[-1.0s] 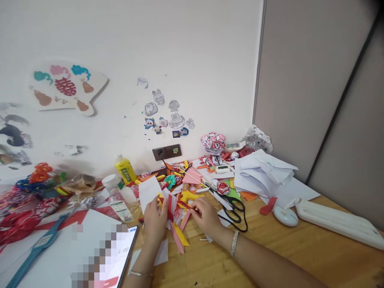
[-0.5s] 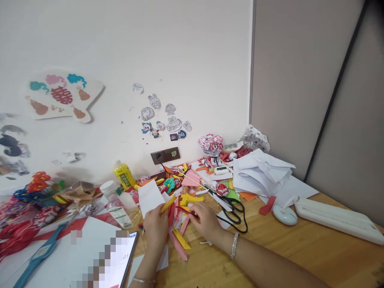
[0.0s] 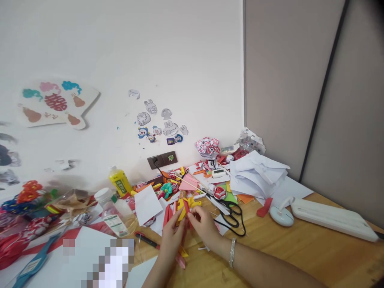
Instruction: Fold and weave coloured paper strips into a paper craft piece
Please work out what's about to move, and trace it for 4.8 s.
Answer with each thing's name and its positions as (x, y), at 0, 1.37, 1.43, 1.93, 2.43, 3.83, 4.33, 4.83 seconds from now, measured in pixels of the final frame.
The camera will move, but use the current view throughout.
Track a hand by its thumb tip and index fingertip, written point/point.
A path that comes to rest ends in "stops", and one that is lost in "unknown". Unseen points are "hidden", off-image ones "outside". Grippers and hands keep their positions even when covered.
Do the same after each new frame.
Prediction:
yellow folded paper strip: (181, 214) (185, 211) (185, 211) (192, 211) (194, 208) hidden hidden hidden
right hand: (189, 214)/(190, 219) (192, 212)/(198, 221) (192, 213)/(197, 222) (194, 214)/(198, 222) (193, 208)/(197, 218) (189, 212)/(192, 214) (188, 214)/(190, 219) (187, 214)/(190, 217)

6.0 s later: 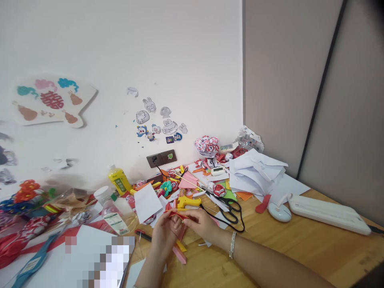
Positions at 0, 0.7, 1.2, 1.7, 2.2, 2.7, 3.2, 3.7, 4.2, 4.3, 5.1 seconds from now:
red folded paper strip: (180, 214) hidden hidden hidden hidden hidden hidden hidden (173, 209) (174, 207) (178, 209)
left hand: (174, 211)/(175, 213) (172, 206)/(174, 225) (169, 207)/(172, 223) (171, 206)/(176, 211) (172, 206)/(172, 221) (181, 207)/(180, 220) (180, 207)/(181, 219) (181, 207)/(180, 225) (180, 208)/(182, 218) (178, 207)/(181, 218) (174, 208)/(175, 212)
right hand: (182, 221)/(175, 213) (185, 221)/(189, 229) (186, 223)/(192, 230) (185, 223)/(192, 230) (183, 227)/(187, 231) (185, 223)/(188, 229) stops

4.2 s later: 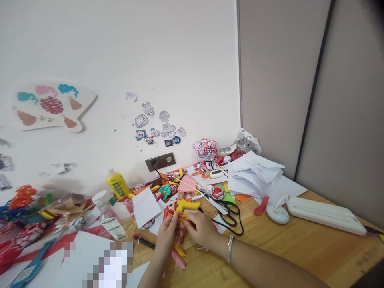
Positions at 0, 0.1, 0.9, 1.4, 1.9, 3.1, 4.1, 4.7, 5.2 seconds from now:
yellow folded paper strip: (178, 217) (179, 214) (177, 216) (177, 215) (181, 225) (186, 217) (185, 223) (185, 221) (186, 220)
left hand: (179, 211)/(181, 222) (177, 211)/(180, 222) (173, 212)/(174, 216) (179, 213)/(183, 217) (183, 216)/(182, 219) (189, 218)/(186, 212) (191, 220)/(186, 219) (187, 217)/(185, 218) (188, 216)/(187, 217)
right hand: (186, 223)/(188, 228) (186, 222)/(188, 228) (186, 225)/(188, 231) (182, 221)/(188, 231) (184, 215)/(181, 220) (189, 214)/(190, 212) (189, 216)/(187, 212) (188, 217)/(185, 215) (191, 217)/(186, 211)

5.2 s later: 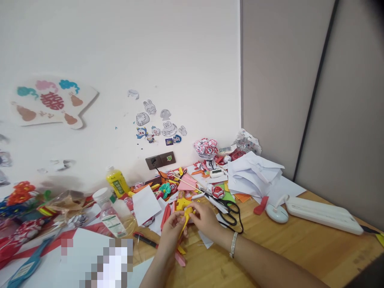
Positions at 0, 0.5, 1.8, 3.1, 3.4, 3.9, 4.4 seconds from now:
red folded paper strip: hidden hidden (189, 209) (187, 211) (183, 212) (183, 215) (183, 217)
right hand: (191, 215)/(186, 210) (190, 216)/(185, 212) (189, 209)/(186, 206) (186, 215)/(186, 210) (187, 215)/(184, 213) (183, 223)/(179, 221) (190, 219)/(181, 212)

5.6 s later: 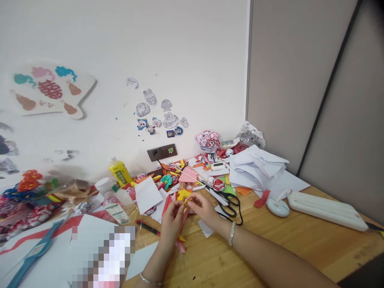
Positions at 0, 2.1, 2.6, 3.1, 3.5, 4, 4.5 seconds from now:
yellow folded paper strip: (185, 209) (153, 206) (162, 204) (162, 207) (164, 209) (144, 209) (161, 205)
red folded paper strip: (183, 206) (151, 207) (160, 205) (161, 209) (162, 211) (146, 205) (160, 206)
red folded paper strip: (167, 204) (167, 204) (171, 206) (167, 201) (168, 201) (146, 203) (161, 202)
left hand: (186, 204)/(186, 205) (162, 200)/(162, 208) (160, 208)/(164, 205) (171, 206)/(172, 204) (175, 207)/(174, 207) (156, 198)/(155, 208) (171, 199)/(170, 203)
right hand: (189, 203)/(187, 201) (192, 202)/(190, 205) (174, 201)/(175, 202) (169, 205)/(166, 204) (170, 204)/(167, 204) (194, 208)/(190, 208) (173, 207)/(170, 207)

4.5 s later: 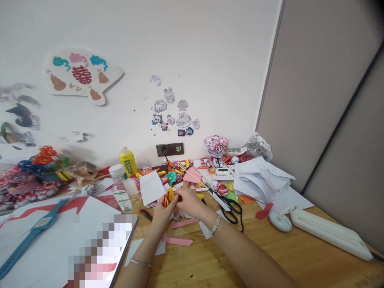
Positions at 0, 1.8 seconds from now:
yellow folded paper strip: (166, 198) (155, 197)
red folded paper strip: (165, 199) (154, 198)
red folded paper strip: (168, 196) (157, 195)
pink folded paper strip: (183, 223) (170, 208)
left hand: (177, 195)/(174, 199) (169, 192)/(166, 197)
right hand: (177, 203)/(174, 202) (176, 220)/(180, 221)

